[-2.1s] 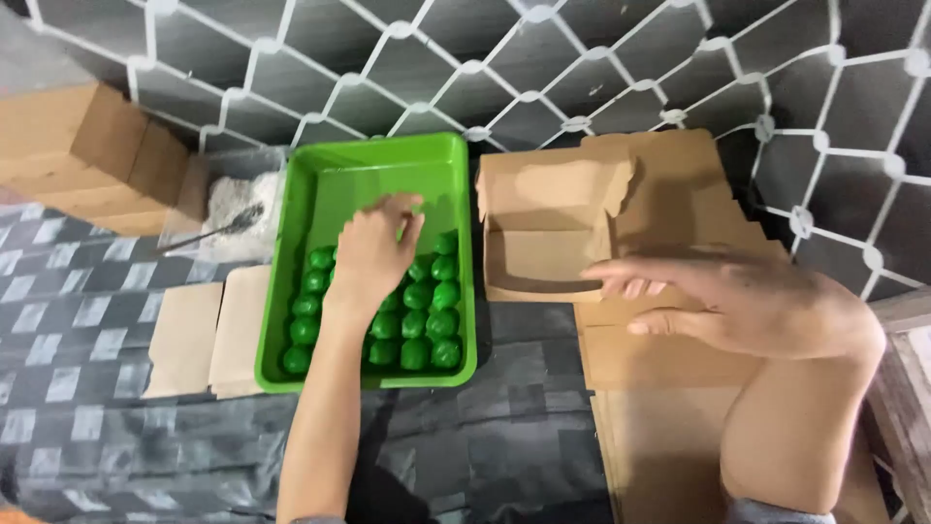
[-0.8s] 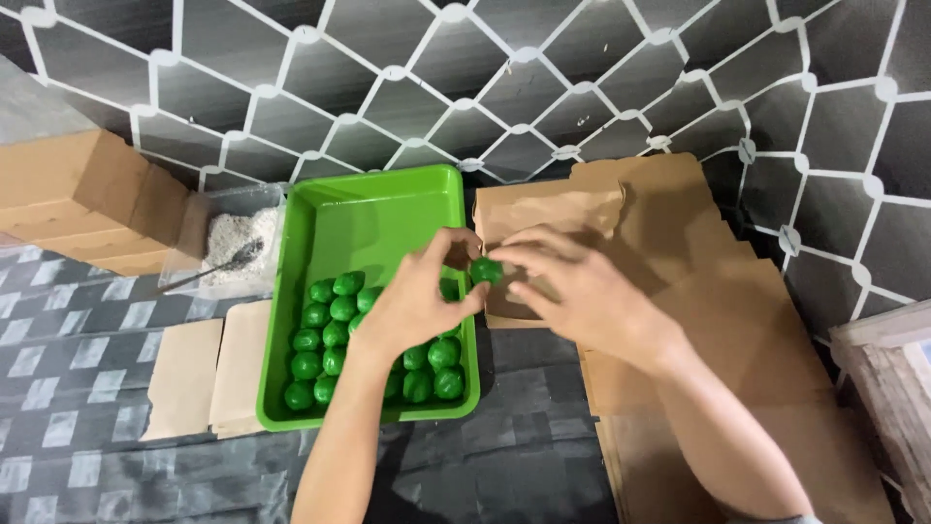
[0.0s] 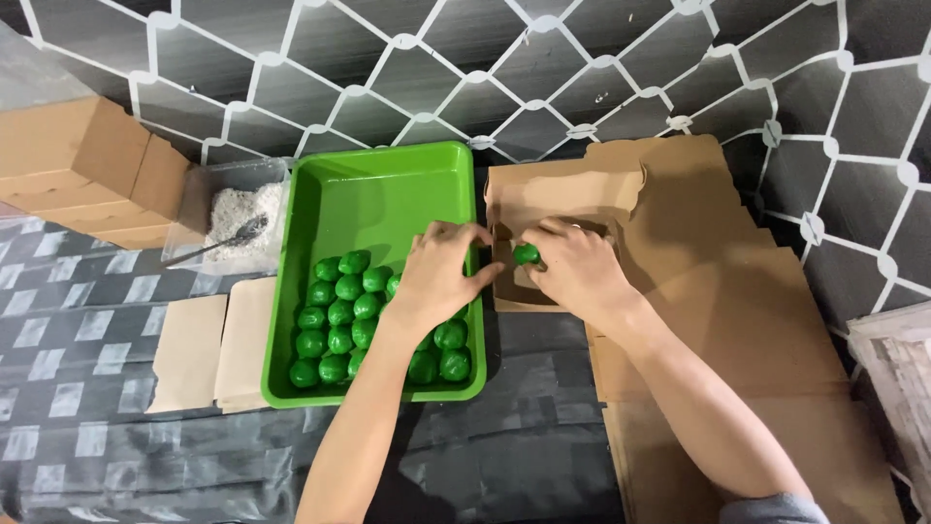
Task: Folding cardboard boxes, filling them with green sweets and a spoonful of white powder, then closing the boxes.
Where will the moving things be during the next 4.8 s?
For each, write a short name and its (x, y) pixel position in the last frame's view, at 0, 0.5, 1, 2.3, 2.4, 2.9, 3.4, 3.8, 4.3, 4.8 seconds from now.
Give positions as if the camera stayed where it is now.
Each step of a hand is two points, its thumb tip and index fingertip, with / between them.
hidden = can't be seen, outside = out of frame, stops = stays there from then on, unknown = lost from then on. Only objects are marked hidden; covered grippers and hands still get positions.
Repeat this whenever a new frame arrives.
glossy green round sweet: (354, 262) (354, 262) (354, 262) (353, 263) (352, 260) (422, 232) (516, 259) (548, 259) (547, 261) (541, 261)
left hand: (500, 268)/(488, 244) (510, 288)/(492, 271) (507, 290)/(494, 272) (341, 277)/(358, 253) (343, 275)/(356, 252) (422, 261)/(424, 216) (516, 279)/(497, 245) (509, 288)/(504, 268) (508, 297)/(502, 279) (512, 300)/(503, 283)
right hand: (539, 270)/(531, 248) (532, 275)/(534, 254) (554, 276)/(558, 276) (558, 269)/(548, 247) (555, 273)/(547, 253) (537, 281)/(511, 223) (528, 278)/(504, 245) (554, 277)/(560, 254) (560, 277)/(574, 266) (572, 273)/(573, 262)

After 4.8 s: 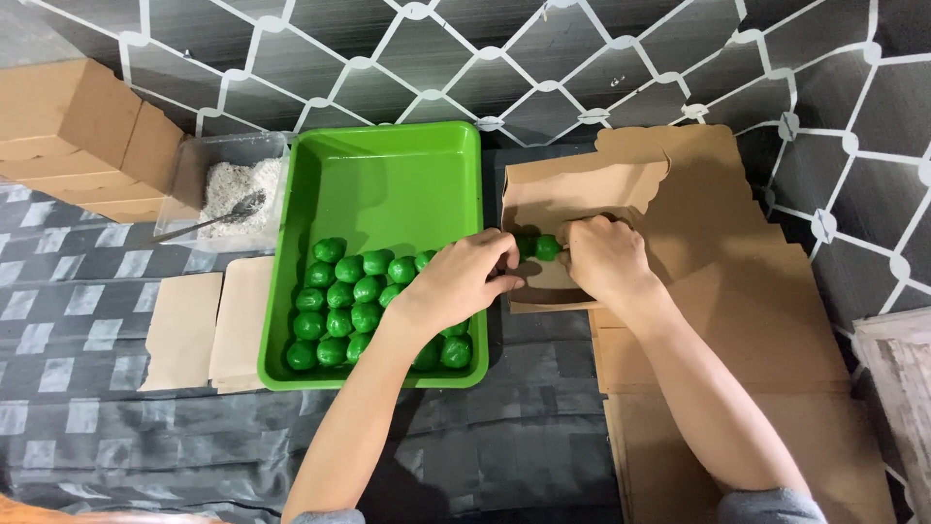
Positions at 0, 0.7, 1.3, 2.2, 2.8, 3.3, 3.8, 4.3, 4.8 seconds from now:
glossy green round sweet: (329, 250) (327, 247) (325, 245) (509, 261) (575, 243) stops
left hand: (518, 288)/(508, 270) (396, 243)/(405, 215) (327, 256)/(329, 233) (514, 287)/(503, 223) (516, 277)/(506, 249) (512, 292)/(508, 262) (517, 293)/(511, 263) (415, 250)/(420, 221) (408, 257)/(450, 241)
right hand: (579, 262)/(579, 251) (569, 255)/(569, 231) (578, 243)/(575, 217) (525, 280)/(498, 250) (583, 264)/(584, 241) (596, 257)/(582, 228) (593, 256)/(573, 224) (605, 258)/(582, 234) (627, 250)/(620, 204)

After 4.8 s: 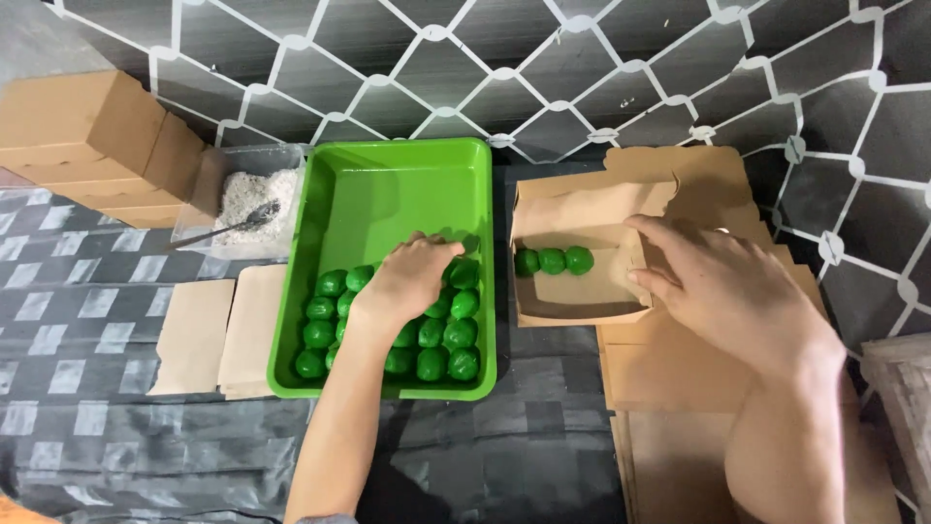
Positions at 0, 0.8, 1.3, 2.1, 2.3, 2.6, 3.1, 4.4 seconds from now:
glossy green round sweet: (463, 272) (469, 272) (468, 274) (561, 276) (604, 259) hidden hidden (603, 258)
left hand: (420, 271)/(462, 255) (444, 274)/(469, 263) (458, 291)/(476, 262) (542, 298)/(538, 279) (542, 306)/(534, 279) (541, 314)/(533, 288) (518, 302)/(527, 288) (383, 269)/(385, 247)
right hand: (638, 270)/(632, 224) (647, 311)/(636, 236) (640, 309)/(624, 250) (544, 297)/(551, 255) (608, 273)/(599, 247) (616, 280)/(607, 272) (623, 277)/(613, 278) (635, 296)/(624, 271)

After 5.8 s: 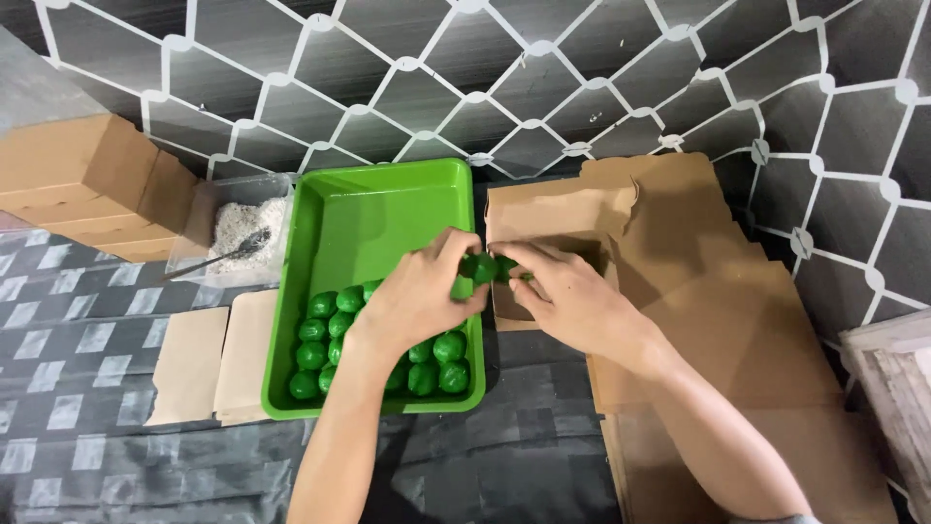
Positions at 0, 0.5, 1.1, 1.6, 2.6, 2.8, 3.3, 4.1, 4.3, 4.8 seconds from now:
glossy green round sweet: (482, 268) (519, 255) (518, 288) (508, 290) stops
glossy green round sweet: (399, 298) (399, 298) (399, 298) (399, 298) (404, 296) (402, 293) (433, 287) (536, 269) (539, 287) (540, 288)
left hand: (479, 292)/(476, 250) (507, 297)/(502, 256) (490, 299)/(479, 301) (487, 299)/(481, 302) (371, 302)/(411, 283) (391, 309)/(414, 288) (432, 314)/(446, 289) (492, 301)/(497, 279) (494, 315)/(498, 293) (498, 322)/(492, 293)
right hand: (516, 283)/(493, 247) (506, 270)/(507, 236) (513, 304)/(511, 281) (518, 304)/(524, 304) (577, 300)/(572, 274) (577, 302)/(570, 273) (539, 314)/(534, 282) (542, 288)/(532, 266) (539, 303)/(546, 281) (549, 305)/(558, 278)

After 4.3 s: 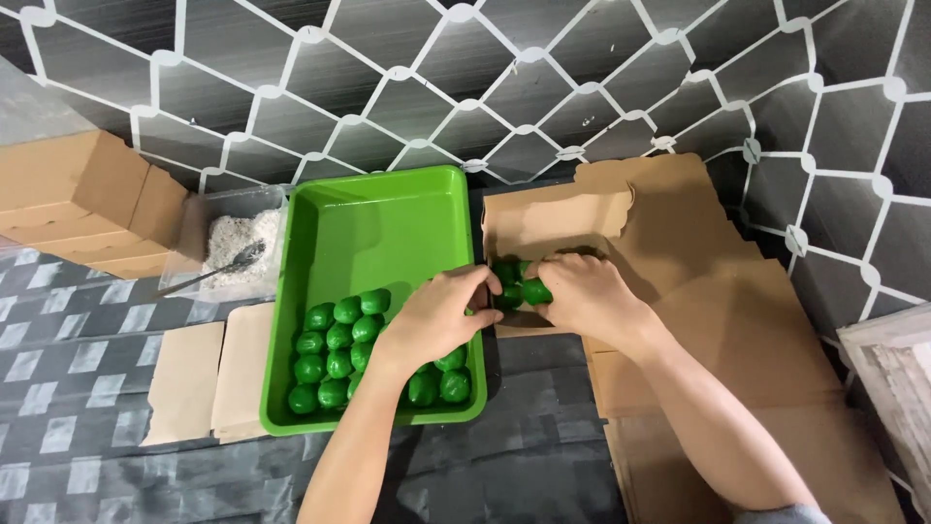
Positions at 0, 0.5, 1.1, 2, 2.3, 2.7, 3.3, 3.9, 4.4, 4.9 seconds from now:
glossy green round sweet: (374, 301) (374, 301) (374, 301) (374, 301) (366, 298) (399, 285) (510, 297) (562, 294) stops
left hand: (493, 322)/(496, 299) (498, 328)/(490, 299) (498, 328)/(492, 299) (376, 285)/(369, 266) (369, 309)/(357, 294) (404, 309)/(410, 279) (515, 327)/(510, 262) (499, 322)/(499, 292) (501, 324)/(500, 296) (502, 328)/(501, 300)
right hand: (538, 308)/(544, 285) (547, 309)/(555, 282) (551, 305)/(553, 293) (578, 275)/(575, 260) (645, 264)/(621, 221) (625, 270)/(617, 223) (523, 317)/(493, 277) (574, 306)/(575, 291) (577, 299)/(579, 291) (567, 298)/(575, 283)

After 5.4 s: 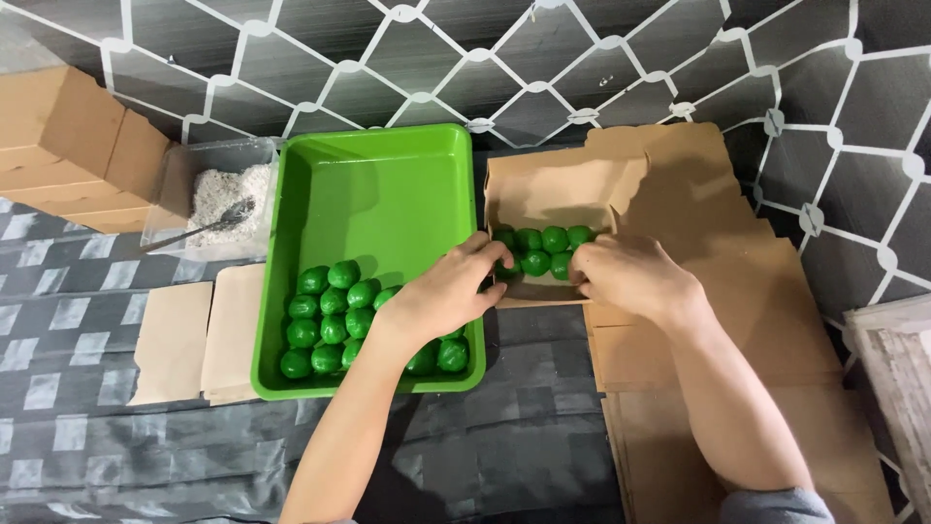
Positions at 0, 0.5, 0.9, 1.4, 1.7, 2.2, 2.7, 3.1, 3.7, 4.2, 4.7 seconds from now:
glossy green round sweet: (343, 274) (343, 274) (343, 272) (342, 270) (352, 263) (504, 256) (583, 244) (590, 271) hidden hidden hidden
left hand: (501, 292)/(504, 268) (501, 292)/(507, 272) (409, 263)/(430, 237) (307, 276)/(351, 256) (347, 282)/(362, 257) (502, 278)/(503, 222) (524, 260)/(517, 225) (501, 275)/(503, 247) (500, 275)/(504, 249) (501, 276)/(504, 251) (498, 275)/(502, 258)
right hand: (587, 290)/(590, 290) (581, 293)/(581, 289) (607, 267)/(593, 266) (635, 285)/(621, 226) (632, 289)/(613, 227) (516, 284)/(489, 260) (592, 264)/(575, 242) (610, 283)/(608, 273) (600, 267)/(597, 263) (597, 283)/(587, 280) (610, 259)/(585, 264)

